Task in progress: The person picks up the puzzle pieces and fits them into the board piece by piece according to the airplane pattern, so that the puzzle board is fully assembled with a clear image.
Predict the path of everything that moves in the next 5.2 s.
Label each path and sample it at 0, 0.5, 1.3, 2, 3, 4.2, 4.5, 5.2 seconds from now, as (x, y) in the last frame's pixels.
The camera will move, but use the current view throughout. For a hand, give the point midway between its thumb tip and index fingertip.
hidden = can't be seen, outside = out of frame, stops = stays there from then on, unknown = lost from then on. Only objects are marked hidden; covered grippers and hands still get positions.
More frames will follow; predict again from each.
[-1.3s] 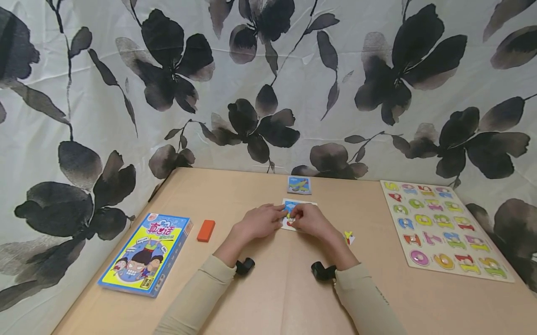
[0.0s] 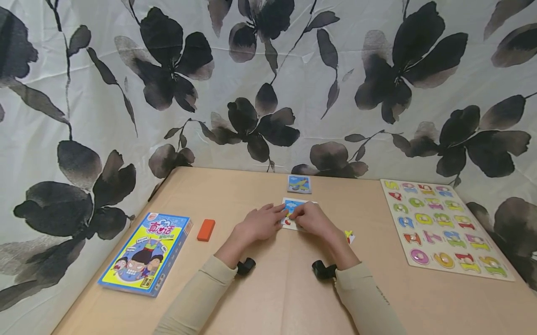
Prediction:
jigsaw piece with yellow, red and white pattern: (349, 236) (349, 236) (349, 236) (349, 236) hidden hidden (347, 234) (330, 223)
right hand: (292, 220) (292, 220) (293, 220) (294, 221) (327, 231) (334, 235) (345, 237) (324, 227)

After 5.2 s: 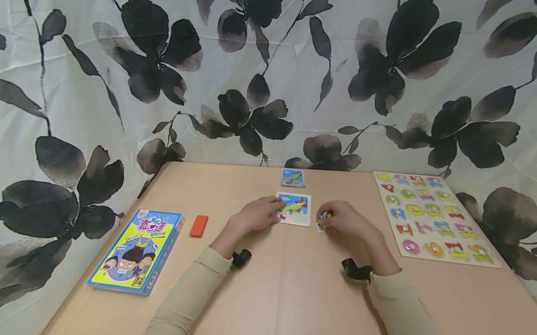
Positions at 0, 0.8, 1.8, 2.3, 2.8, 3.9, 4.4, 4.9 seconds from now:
jigsaw piece with yellow, red and white pattern: (324, 217) (293, 216) stops
jigsaw piece with blue and yellow pattern: (321, 228) (321, 228) (321, 228) (321, 228) (321, 226) (317, 217) (313, 217) (305, 218)
right hand: (318, 221) (290, 211) (290, 213) (308, 210) (321, 228) (316, 216) (311, 217) (304, 217)

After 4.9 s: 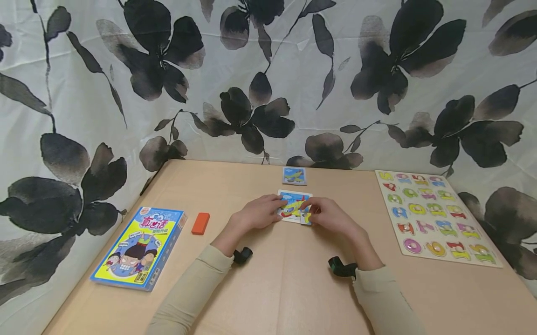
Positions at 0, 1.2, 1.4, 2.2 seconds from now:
right hand: (306, 216) (307, 206) (305, 205) (301, 211)

